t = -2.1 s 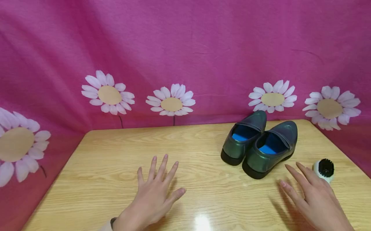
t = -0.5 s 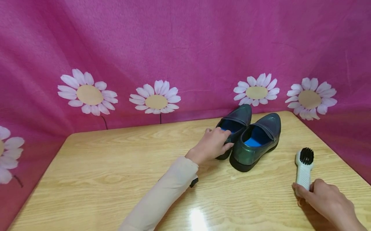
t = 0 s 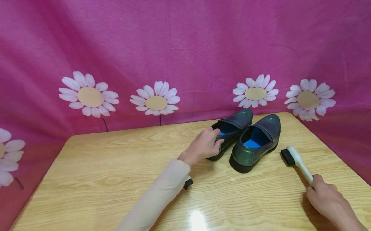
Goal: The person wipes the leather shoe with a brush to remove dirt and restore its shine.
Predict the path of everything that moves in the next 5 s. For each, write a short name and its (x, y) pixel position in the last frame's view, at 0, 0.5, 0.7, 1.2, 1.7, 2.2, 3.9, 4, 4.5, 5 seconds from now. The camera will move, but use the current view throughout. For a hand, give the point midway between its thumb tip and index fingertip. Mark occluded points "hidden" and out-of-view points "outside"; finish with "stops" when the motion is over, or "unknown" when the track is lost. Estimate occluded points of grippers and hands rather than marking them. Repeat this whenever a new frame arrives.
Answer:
dark green leather loafer: (230, 133) (195, 156) (181, 168) (174, 178) (178, 175) (177, 176) (177, 178) (178, 178) (179, 178) (182, 185)
white shoe brush with black bristles: (297, 163) (293, 153) (283, 151) (243, 163) (172, 195) (143, 190) (134, 219) (140, 203) (154, 189) hidden
left hand: (221, 140) (172, 158) (151, 166) (140, 165) (143, 164) (141, 175) (143, 174) (142, 174) (144, 175) (143, 180)

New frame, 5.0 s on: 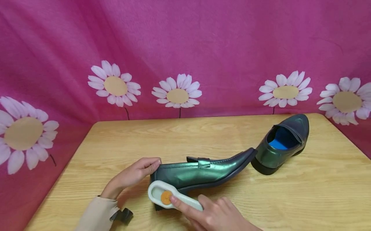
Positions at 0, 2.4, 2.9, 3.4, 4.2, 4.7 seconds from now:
white shoe brush with black bristles: hidden (187, 182) (186, 180) (190, 177) (199, 167) (193, 177)
left hand: (162, 166) (167, 167) (167, 168) (166, 166) (168, 162) (176, 152)

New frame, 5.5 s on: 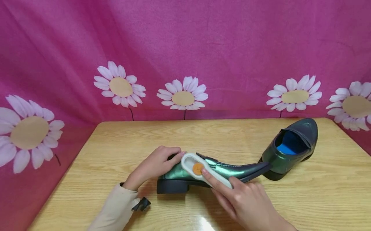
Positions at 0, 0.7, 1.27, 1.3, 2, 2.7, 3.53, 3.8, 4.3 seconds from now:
white shoe brush with black bristles: (204, 171) (198, 182) (207, 172) (205, 175) (209, 170) (213, 180) (211, 191) (217, 182) (209, 191)
right hand: (205, 182) (204, 190) (208, 186) (208, 186) (212, 182) (221, 188) (219, 197) (221, 198) (216, 198)

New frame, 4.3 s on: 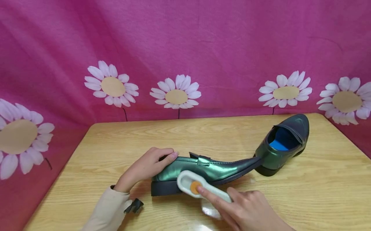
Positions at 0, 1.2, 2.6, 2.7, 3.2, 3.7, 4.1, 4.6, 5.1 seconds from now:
dark green leather loafer: (202, 171) (200, 168) (201, 168) (200, 167) (200, 168) (194, 167) stops
white shoe brush with black bristles: (202, 188) (223, 160) (230, 159) (227, 166) (228, 169) (228, 169) (235, 161) (244, 160) (240, 166)
right hand: (208, 195) (223, 172) (232, 173) (230, 175) (233, 177) (231, 178) (236, 171) (243, 169) (242, 173)

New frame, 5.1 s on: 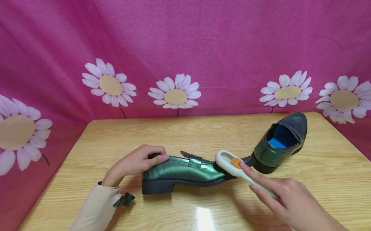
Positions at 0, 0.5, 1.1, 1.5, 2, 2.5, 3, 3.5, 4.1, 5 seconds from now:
dark green leather loafer: (194, 171) (195, 174) (196, 176) (196, 176) (195, 172) (195, 171) (194, 176) (187, 161) (187, 171) (195, 178)
white shoe brush with black bristles: (242, 169) (232, 181) (247, 182) (276, 164) (235, 180) (236, 172) (254, 175) (254, 174) (250, 169) (255, 171)
left hand: (169, 160) (169, 162) (171, 164) (170, 163) (170, 160) (169, 158) (167, 169) (163, 167) (167, 186) (162, 168)
right hand: (244, 176) (239, 190) (252, 190) (274, 171) (242, 186) (242, 182) (255, 179) (257, 178) (251, 172) (257, 180)

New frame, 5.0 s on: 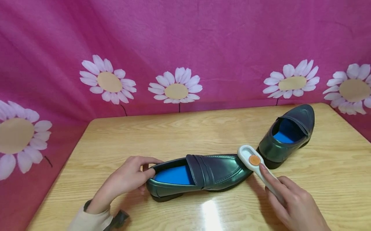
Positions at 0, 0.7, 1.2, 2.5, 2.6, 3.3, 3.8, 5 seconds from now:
white shoe brush with black bristles: (259, 166) (248, 176) (247, 175) (248, 173) (258, 166) (244, 176) (238, 181) (263, 161)
left hand: (163, 165) (161, 169) (162, 171) stops
right hand: (261, 176) (251, 184) (250, 185) (250, 182) (254, 180) (245, 184) (242, 187) (261, 174)

